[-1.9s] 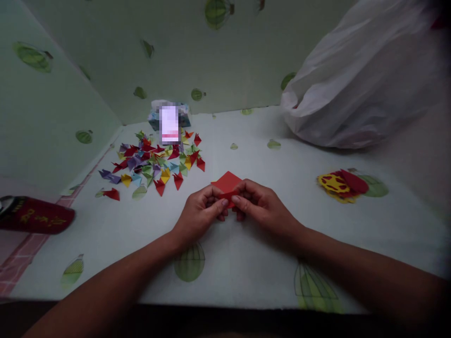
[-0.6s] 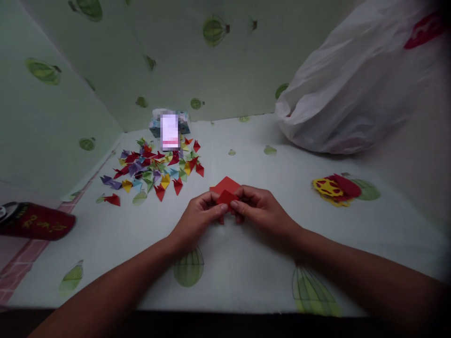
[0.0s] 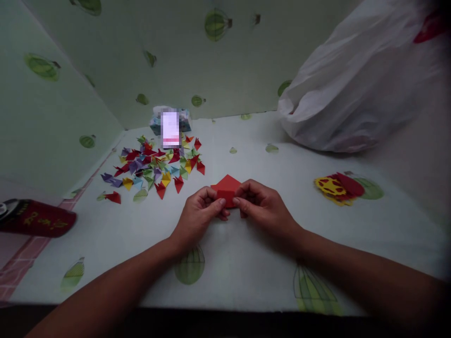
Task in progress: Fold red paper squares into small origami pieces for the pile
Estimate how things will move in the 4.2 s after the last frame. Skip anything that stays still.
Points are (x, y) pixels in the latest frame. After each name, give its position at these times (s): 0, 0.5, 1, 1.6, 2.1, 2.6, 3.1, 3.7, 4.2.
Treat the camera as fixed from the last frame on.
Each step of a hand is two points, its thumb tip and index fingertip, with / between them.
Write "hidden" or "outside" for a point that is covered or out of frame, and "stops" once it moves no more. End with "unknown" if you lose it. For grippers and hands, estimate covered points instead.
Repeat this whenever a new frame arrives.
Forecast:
left hand: (229, 199)/(219, 203) (231, 200)/(219, 205) (230, 199)/(219, 204) (231, 199)/(223, 205) (229, 201)/(225, 208) (233, 206)/(229, 214) (231, 204)/(229, 201) (231, 207)/(228, 206) (230, 206)/(225, 203)
right hand: (233, 200)/(237, 201) (232, 199)/(239, 201) (234, 199)/(237, 200) (235, 200)/(238, 204) (237, 203)/(226, 205) (234, 204)/(231, 211) (232, 203)/(234, 211) (234, 202)/(237, 211) (236, 205)/(234, 208)

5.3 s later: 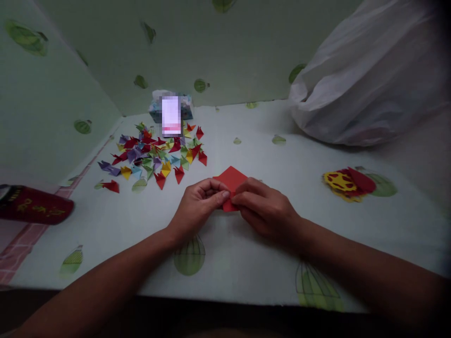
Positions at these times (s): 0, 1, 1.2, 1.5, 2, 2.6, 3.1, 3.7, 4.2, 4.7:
left hand: (233, 193)/(228, 194) (232, 194)/(227, 191) (232, 192)/(227, 185) (234, 192)/(225, 199) (234, 197)/(225, 204) (233, 196)/(227, 203) (235, 195)/(231, 199) (237, 200)/(230, 198) (234, 195)/(225, 187) (235, 197)/(227, 192)
right hand: (241, 203)/(233, 212) (230, 200)/(239, 206) (231, 199)/(241, 205) (232, 199)/(241, 206) (230, 202)/(238, 209) (231, 202)/(240, 210) (231, 200)/(239, 205) (232, 199)/(239, 200) stops

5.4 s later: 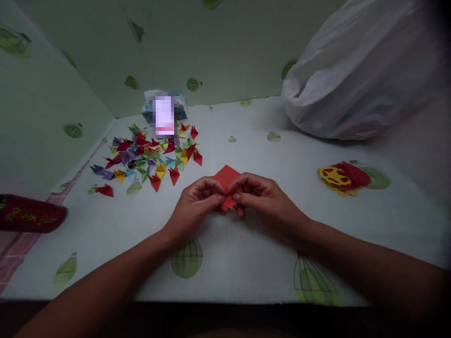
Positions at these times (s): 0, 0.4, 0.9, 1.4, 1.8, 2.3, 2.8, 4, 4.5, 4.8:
right hand: (231, 198)/(232, 196) (233, 199)/(233, 198) (233, 188)/(234, 188) (228, 191)/(237, 202) (229, 196)/(235, 200) (227, 197)/(236, 209) (228, 199)/(236, 211) (231, 199)/(239, 207) (233, 198)/(240, 208) (233, 198)/(242, 210)

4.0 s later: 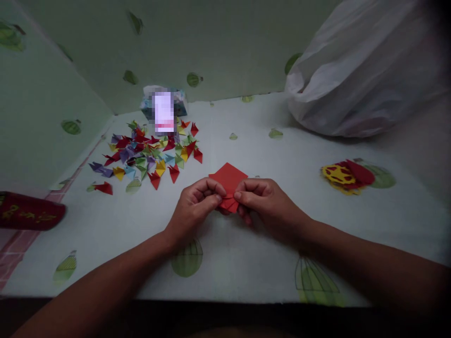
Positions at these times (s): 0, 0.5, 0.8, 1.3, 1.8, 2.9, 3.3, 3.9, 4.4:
left hand: (222, 197)/(224, 196) (230, 192)/(223, 195) (229, 189)/(224, 198) (230, 190)/(223, 197) (231, 194)/(223, 189) (228, 195)/(221, 197) stops
right hand: (232, 197)/(240, 206) (234, 196)/(241, 206) (234, 196)/(243, 208) (234, 197)/(241, 210) (232, 185)/(239, 202) (230, 189)/(237, 204) (230, 187)/(234, 201) (231, 188)/(239, 200) (230, 193)/(239, 204)

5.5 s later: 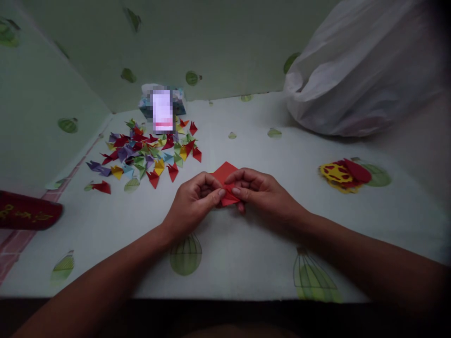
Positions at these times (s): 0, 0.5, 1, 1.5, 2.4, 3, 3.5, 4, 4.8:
left hand: (227, 191)/(220, 193) (225, 189)/(222, 182) (226, 189)/(221, 187) (227, 192)/(222, 192) (225, 195)/(223, 194) (222, 196)/(223, 197) (223, 195)/(223, 192) (222, 195)/(225, 196) (231, 190)/(225, 197)
right hand: (228, 190)/(228, 186) (229, 193)/(227, 178) (233, 198)/(229, 180) (230, 195)/(233, 191) (233, 196)/(235, 193) (233, 193)/(238, 188) (233, 194)/(235, 185) (233, 192)/(237, 185) (231, 191)/(241, 189)

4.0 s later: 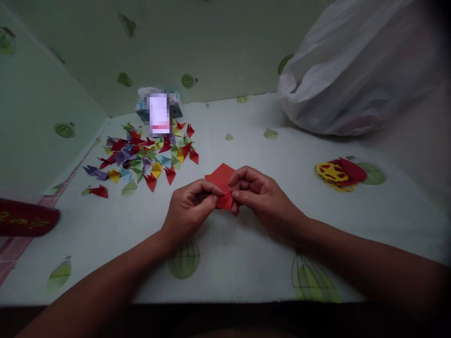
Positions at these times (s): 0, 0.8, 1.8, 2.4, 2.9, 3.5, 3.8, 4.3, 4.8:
left hand: (219, 197)/(221, 198) (227, 192)/(222, 199) (226, 196)/(223, 199) (220, 195)/(219, 199) (220, 196)/(216, 199) (219, 196)/(215, 199) (217, 196)/(214, 200) (222, 194)/(214, 196) (221, 194)/(218, 196)
right hand: (229, 194)/(233, 187) (227, 193)/(237, 190) (228, 184)/(237, 192) (226, 190)/(235, 197) (225, 192)/(236, 200) (223, 193)/(233, 200) (219, 196)/(229, 204) (221, 196)/(236, 202) (223, 194)/(234, 202)

